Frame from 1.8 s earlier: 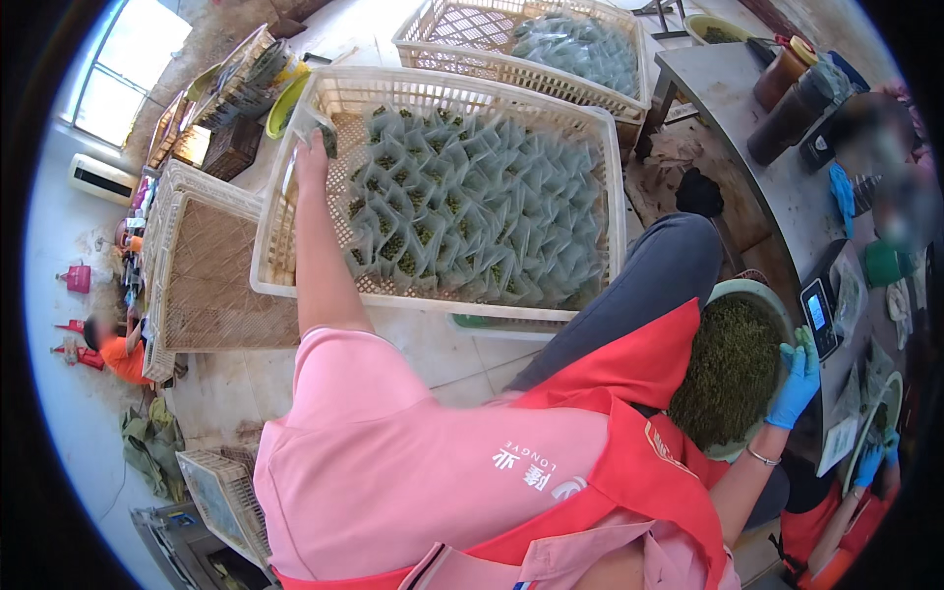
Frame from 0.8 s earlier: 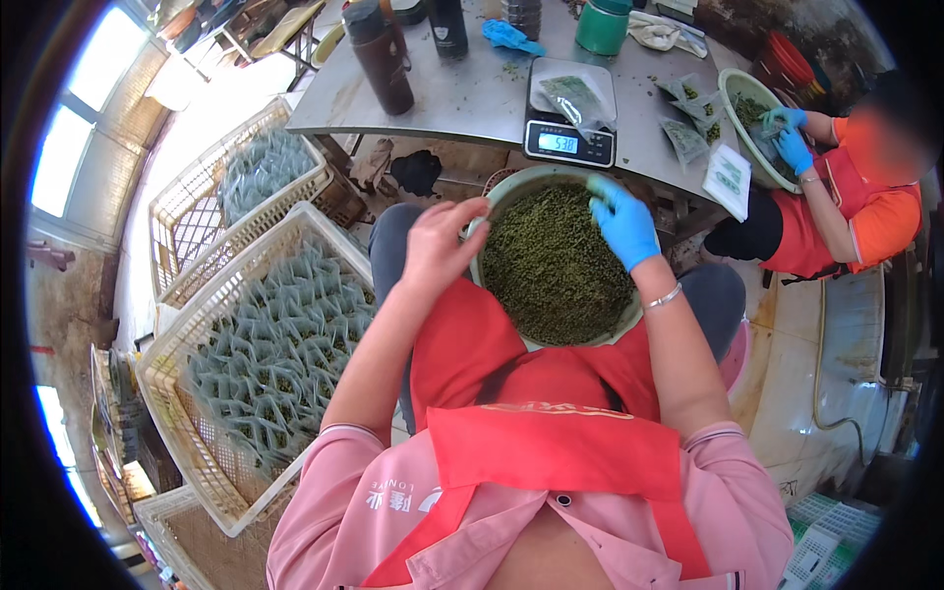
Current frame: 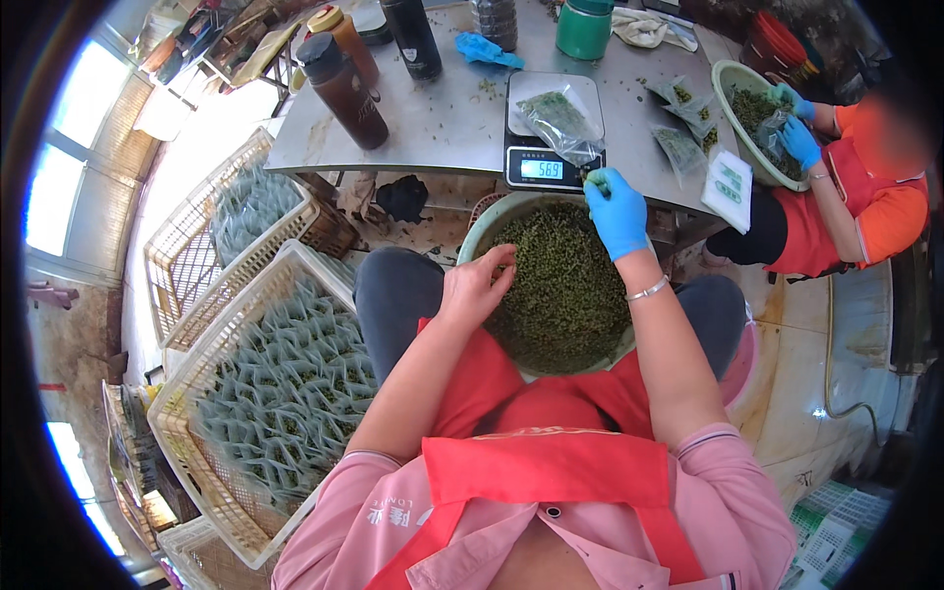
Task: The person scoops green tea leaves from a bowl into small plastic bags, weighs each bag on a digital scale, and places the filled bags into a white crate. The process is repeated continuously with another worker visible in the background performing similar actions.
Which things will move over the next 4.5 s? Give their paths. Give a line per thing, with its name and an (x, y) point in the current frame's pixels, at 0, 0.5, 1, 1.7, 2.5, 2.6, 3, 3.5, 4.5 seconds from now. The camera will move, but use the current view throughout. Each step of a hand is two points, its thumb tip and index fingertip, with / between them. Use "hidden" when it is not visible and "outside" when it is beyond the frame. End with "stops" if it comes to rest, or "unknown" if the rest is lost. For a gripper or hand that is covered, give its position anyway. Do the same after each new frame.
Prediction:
small plastic bag of green leaves: (558, 121) (558, 121) (557, 121) (491, 165) (465, 167) (449, 179) (207, 353) (215, 424) hidden
small plastic bag of green leaves: (679, 150) (679, 150) (679, 150) (679, 150) (674, 153) (638, 119) (554, 117) stops
left hand: (511, 273)/(510, 248) (544, 277)/(545, 266) (474, 187)/(471, 176) (482, 195)/(468, 160) (474, 177)/(450, 168) (445, 179)/(441, 175) (201, 361)/(204, 353) (222, 438)/(222, 442) (536, 284)/(537, 260)
right hand: (585, 183)/(586, 176) (552, 258)/(556, 250) (570, 169)/(569, 147) (493, 193)/(479, 179) (676, 143)/(670, 134) (657, 124)/(648, 112) (595, 145)/(590, 125) (589, 228)/(579, 209) (585, 198)/(575, 174)

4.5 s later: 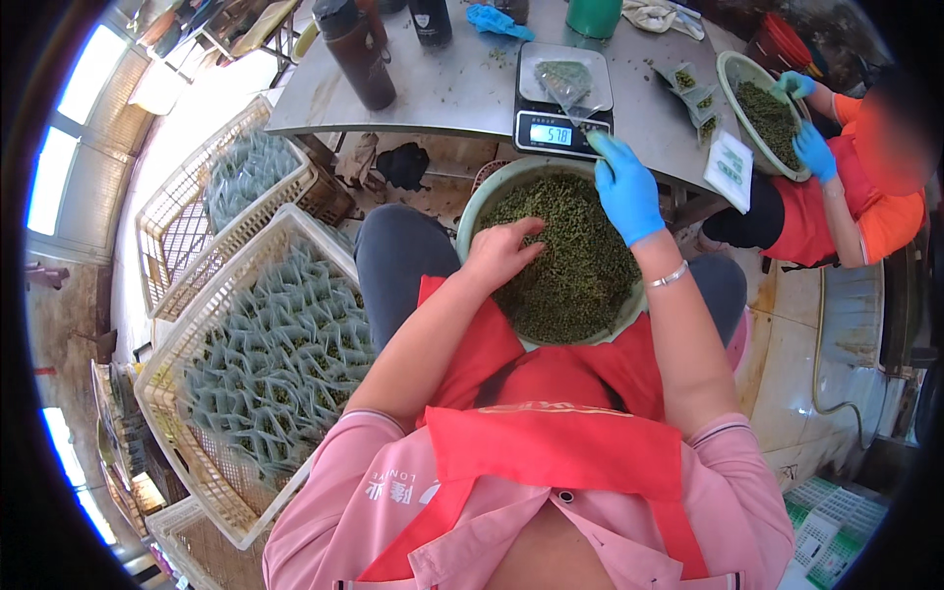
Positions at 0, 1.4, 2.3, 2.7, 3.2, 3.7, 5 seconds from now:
small plastic bag of green leaves: (565, 86) (565, 86) (565, 86) (549, 80) (493, 129) (471, 125) (174, 390)
left hand: (542, 248)/(544, 224) (557, 253)/(555, 244) (492, 151)/(491, 141) (490, 140)/(475, 117) (483, 154)/(479, 119) (489, 142)/(461, 121) (168, 401)/(169, 408)
right hand: (595, 165)/(587, 141) (578, 156)/(588, 140) (596, 152)/(591, 132) (553, 115)/(547, 104) (503, 155)/(485, 143) (632, 87)/(636, 66) (580, 197)/(569, 182)

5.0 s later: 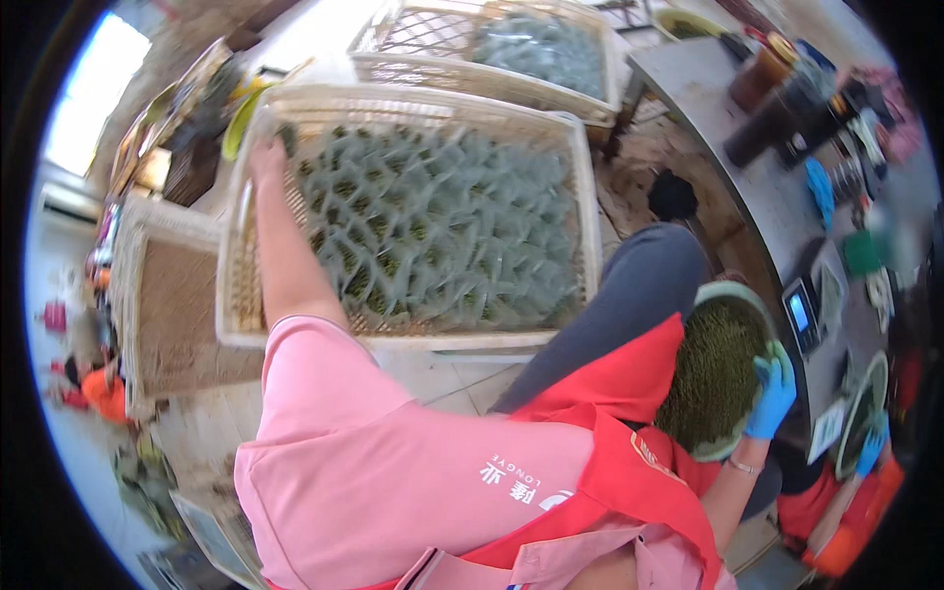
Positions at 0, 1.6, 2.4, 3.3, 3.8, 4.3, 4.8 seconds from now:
left hand: (263, 144)/(255, 149) (741, 359)/(753, 342) (717, 342)/(721, 332) (741, 338)/(734, 337) (732, 349)/(730, 345) (724, 314)/(721, 314) (724, 327)/(721, 327)
right hand: (773, 355)/(773, 337) (758, 358)/(764, 352) (734, 341)/(743, 334) (752, 357)/(755, 345) (738, 356)/(741, 352) (735, 386)/(736, 381) (799, 338)/(793, 335)

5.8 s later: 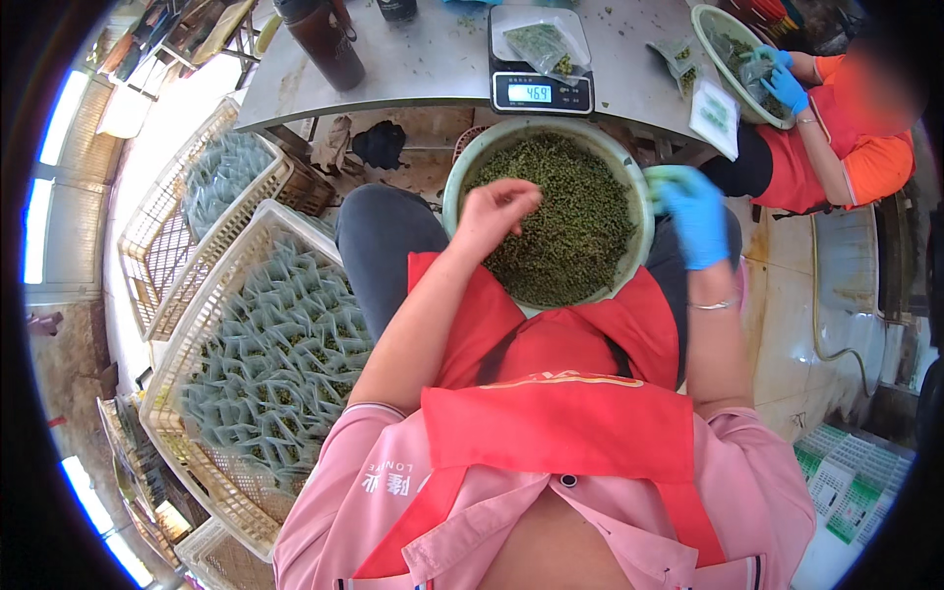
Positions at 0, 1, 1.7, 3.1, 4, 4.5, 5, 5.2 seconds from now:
small plastic bag of green leaves: (543, 50) (543, 50) (543, 50) (543, 50) (543, 50) (543, 50) (543, 45) (518, 39)
clump of green sprigs: hidden (572, 176) (554, 184) (575, 76) (567, 75) (567, 75) hidden hidden
left hand: (533, 196)/(533, 192) (544, 208)/(538, 187) (536, 187)/(541, 179) (544, 192)/(543, 207) (549, 206)/(546, 190) (560, 244)/(559, 239) (465, 117)/(459, 112) (477, 107)/(462, 85)
right hand: (664, 186)/(657, 174) (581, 171)/(576, 162) (571, 176)/(560, 158) (588, 96)/(587, 84) (559, 198)/(555, 189) (581, 196)/(582, 188) (559, 86)/(555, 69) (529, 66)/(524, 60)

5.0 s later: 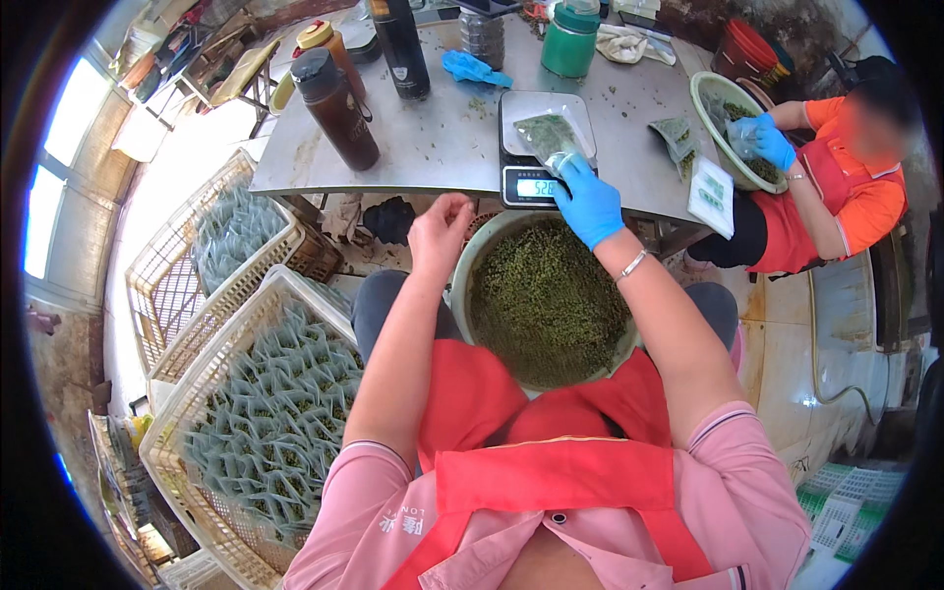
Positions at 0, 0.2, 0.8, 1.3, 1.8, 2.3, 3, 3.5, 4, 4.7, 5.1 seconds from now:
small plastic bag of green leaves: (547, 139) (524, 134) (484, 198) (460, 190) (443, 207) (168, 479) hidden hidden hidden hidden hidden
small plastic bag of green leaves: (673, 136) (673, 136) (673, 136) (673, 136) (598, 104) (543, 139) (543, 139) (543, 139) (548, 139) (484, 196) (477, 198)
left hand: (473, 210)/(467, 204) (484, 201)/(470, 179) (478, 220)/(468, 180) (476, 207)/(443, 183) (436, 202)/(435, 198) (177, 481)/(174, 486) (217, 431)/(197, 430) (519, 289)/(516, 273) (461, 198)/(455, 191) (482, 219)/(463, 185) (477, 211)/(453, 182)
right hand: (561, 179)/(557, 162) (534, 161)/(529, 155) (498, 218)/(481, 197) (618, 165)/(619, 138) (599, 130)/(611, 100) (591, 212)/(582, 191) (548, 285)/(548, 261) (555, 296)/(554, 285) (559, 186)/(557, 163) (498, 216)/(488, 211) (515, 229)/(501, 204)

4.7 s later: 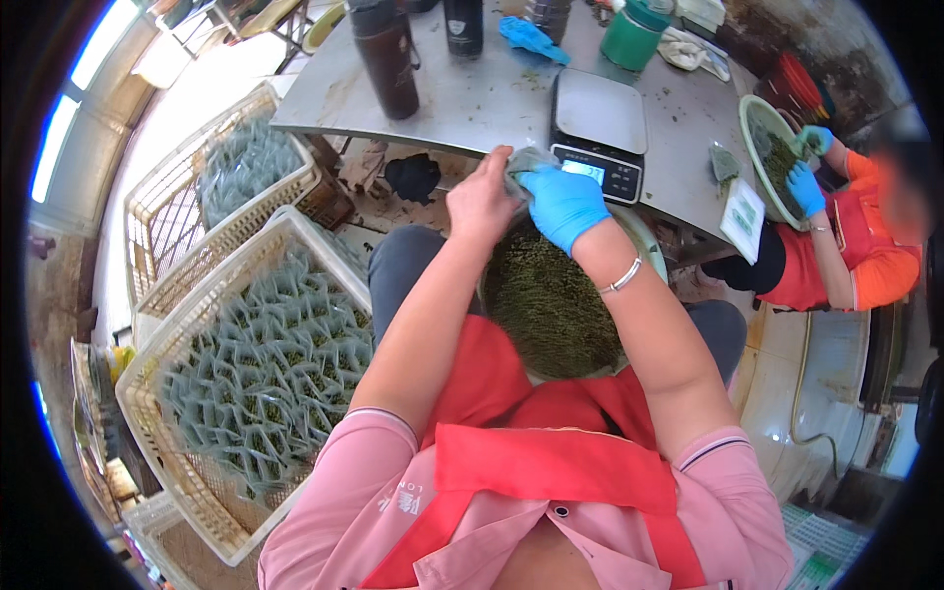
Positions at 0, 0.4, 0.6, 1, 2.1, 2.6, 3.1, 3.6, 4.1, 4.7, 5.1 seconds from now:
small plastic bag of green leaves: (527, 168) (521, 170) (490, 155) (479, 165) (178, 389) hidden hidden hidden hidden hidden hidden
small plastic bag of green leaves: (723, 165) (723, 165) (723, 165) (690, 122) (603, 129) stops
left hand: (517, 191)/(504, 153) (514, 183)/(493, 148) (504, 168)/(474, 145) (470, 160)/(459, 157) (165, 397)/(161, 399) (232, 310)/(213, 291) (531, 298)/(545, 282) (566, 288)/(571, 272) (559, 302)/(558, 300) (562, 268)/(562, 266) (554, 263)/(551, 249)
right hand: (537, 192)/(526, 184) (557, 210)/(546, 181) (687, 186)/(699, 163) (697, 139)/(692, 123) (591, 257)/(590, 236) (577, 281)/(581, 264) (606, 192)/(605, 181) (581, 275)/(578, 266) (594, 278)/(591, 273) (584, 276)/(565, 264) (585, 272)/(582, 263)

